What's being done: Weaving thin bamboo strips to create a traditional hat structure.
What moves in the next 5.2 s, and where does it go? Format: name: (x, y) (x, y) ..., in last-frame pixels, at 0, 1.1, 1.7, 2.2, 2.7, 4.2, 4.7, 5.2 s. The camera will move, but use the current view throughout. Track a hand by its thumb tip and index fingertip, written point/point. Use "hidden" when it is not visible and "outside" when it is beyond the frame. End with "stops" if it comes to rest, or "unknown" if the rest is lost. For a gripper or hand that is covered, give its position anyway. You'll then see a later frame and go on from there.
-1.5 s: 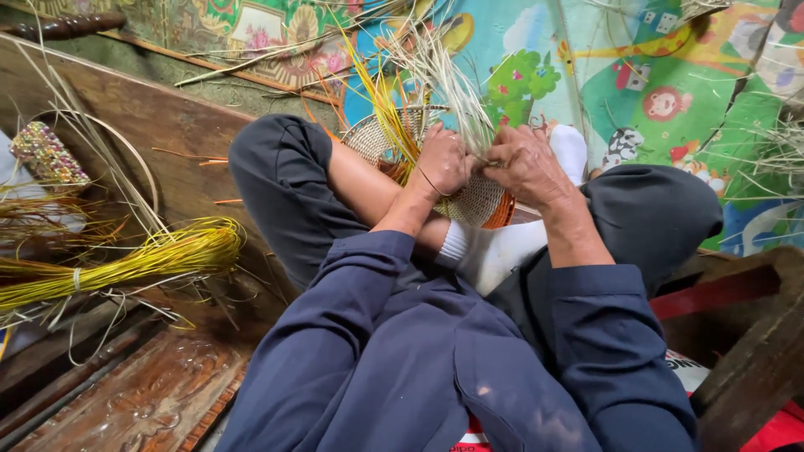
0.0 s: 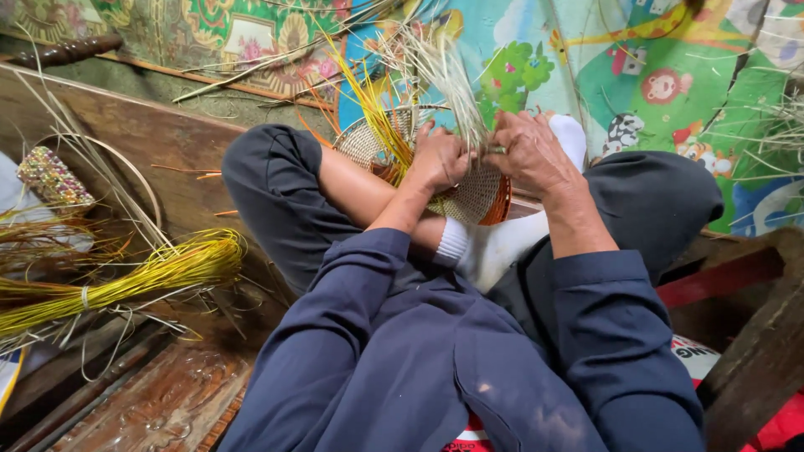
right hand: (478, 155)/(485, 149) (483, 149)/(483, 144) (482, 151)/(482, 147) (492, 155)/(483, 147) (486, 148)/(485, 148) (484, 150)/(486, 148) (485, 122)/(488, 128) (487, 148)/(487, 141)

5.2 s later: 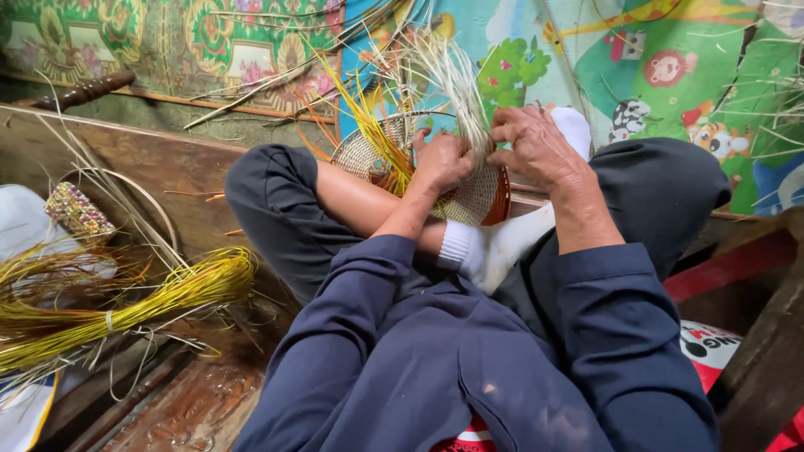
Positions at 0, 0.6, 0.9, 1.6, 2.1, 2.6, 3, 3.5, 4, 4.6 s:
right hand: (484, 155)/(484, 148) (489, 153)/(491, 154) (490, 159)/(493, 155) (488, 156)/(491, 155) (492, 147)/(490, 147) (484, 147)/(487, 144) (491, 139)/(494, 143) (492, 132)/(500, 137) (489, 143)/(492, 144) (488, 123)/(486, 130)

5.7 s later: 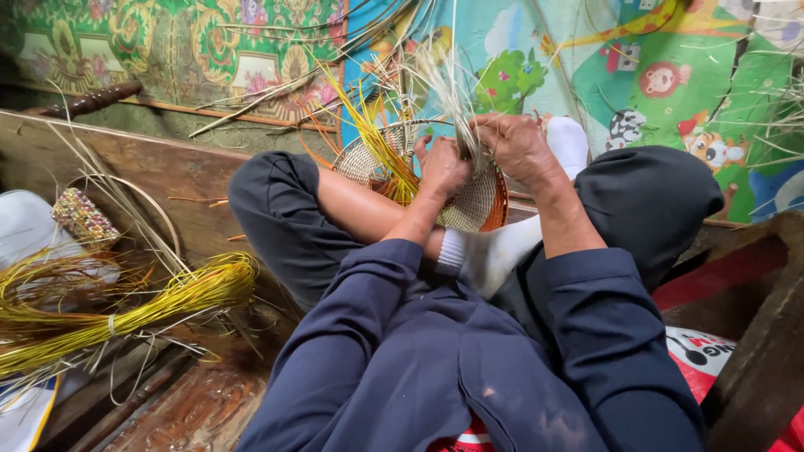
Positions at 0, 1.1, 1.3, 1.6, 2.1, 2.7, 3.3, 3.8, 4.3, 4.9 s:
left hand: (476, 161)/(468, 165) (478, 151)/(463, 162) (475, 152)/(463, 153) (474, 165)/(457, 133) (441, 84)/(432, 87) (394, 79)/(347, 60) (479, 173)/(477, 145) (522, 241)/(519, 202) (519, 236)/(526, 206) (478, 144)/(480, 143)
right hand: (481, 132)/(471, 126) (489, 150)/(484, 147) (463, 186)/(483, 143) (449, 159)/(461, 167) (530, 106)/(530, 116) (497, 169)/(482, 152) (484, 157)/(479, 151) (611, 27)/(579, 43) (493, 157)/(480, 148) (490, 148)/(493, 153)

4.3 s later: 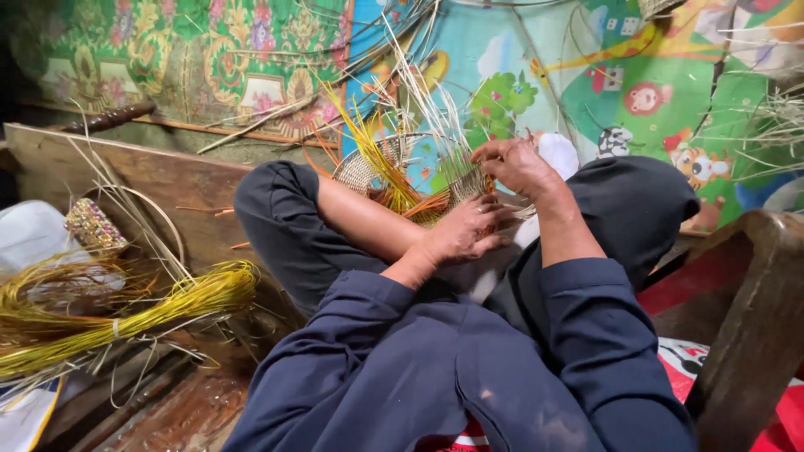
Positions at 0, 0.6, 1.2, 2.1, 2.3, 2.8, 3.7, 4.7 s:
left hand: (510, 241)/(518, 213) (472, 156)/(474, 154) (495, 129)/(465, 158) (550, 127)/(562, 132) (514, 129)/(498, 145) (486, 132)/(463, 146) (508, 131)/(509, 139) (516, 123)/(522, 129)
right hand: (486, 167)/(473, 159) (485, 160)/(487, 165) (478, 153)/(479, 165) (483, 162)/(480, 162) (479, 156)/(482, 160) (474, 153)/(474, 157) (479, 142)/(478, 153) (479, 153)/(479, 150)

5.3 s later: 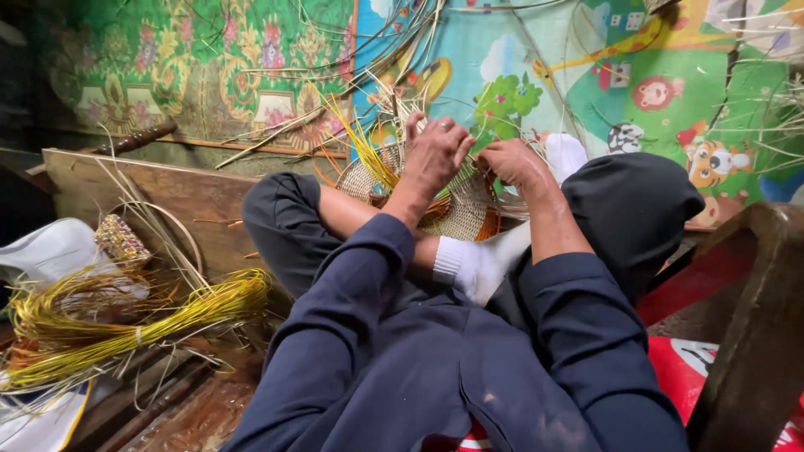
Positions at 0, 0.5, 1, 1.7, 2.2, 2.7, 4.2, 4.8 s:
left hand: (478, 142)/(461, 144) (508, 140)/(511, 138) (496, 135)/(467, 161) (457, 140)/(452, 142) (453, 171)/(442, 158) (445, 190)/(442, 194) (421, 163)/(428, 173) (431, 184)/(428, 176)
right hand: (479, 154)/(476, 159) (482, 164)/(477, 163) (484, 155)/(480, 164) (482, 167)/(478, 166) (479, 179)/(479, 178) (477, 176)/(474, 170) (477, 169)/(478, 172) (478, 169)/(479, 172)

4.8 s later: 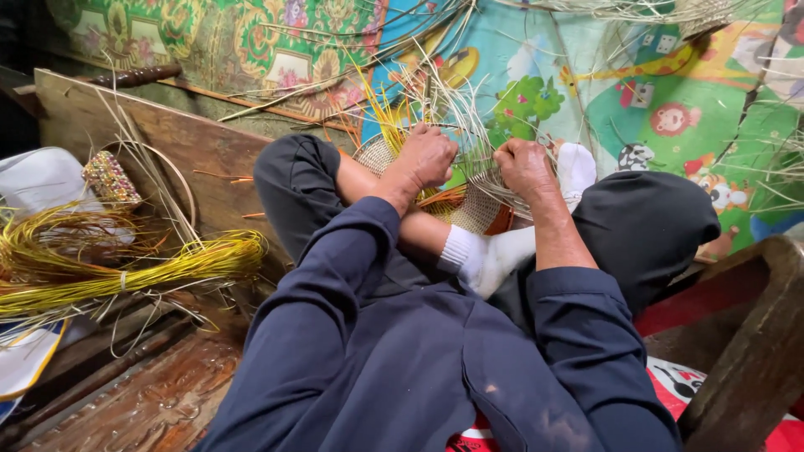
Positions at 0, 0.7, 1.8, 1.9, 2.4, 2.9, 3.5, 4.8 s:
round woven bamboo hat frame with loose strips: (433, 178) (437, 176) (440, 165) (440, 171) (439, 170) (446, 166) (442, 171) (434, 175)
small metal knife: hidden hidden hidden hidden hidden hidden (342, 111) (517, 151)
left hand: (446, 167)/(444, 158) (435, 225)/(428, 217) (296, 159)/(306, 161) (294, 171)/(303, 171) (279, 178)/(290, 176) (273, 176)/(285, 171) (352, 120)/(369, 115) (479, 178)/(474, 174)
right hand: (499, 158)/(498, 161) (500, 156)/(500, 158) (520, 163)/(521, 167) (519, 167)/(520, 171) (516, 170)/(516, 173) (522, 163)/(522, 169) (511, 194)/(520, 177) (509, 183)/(502, 167)

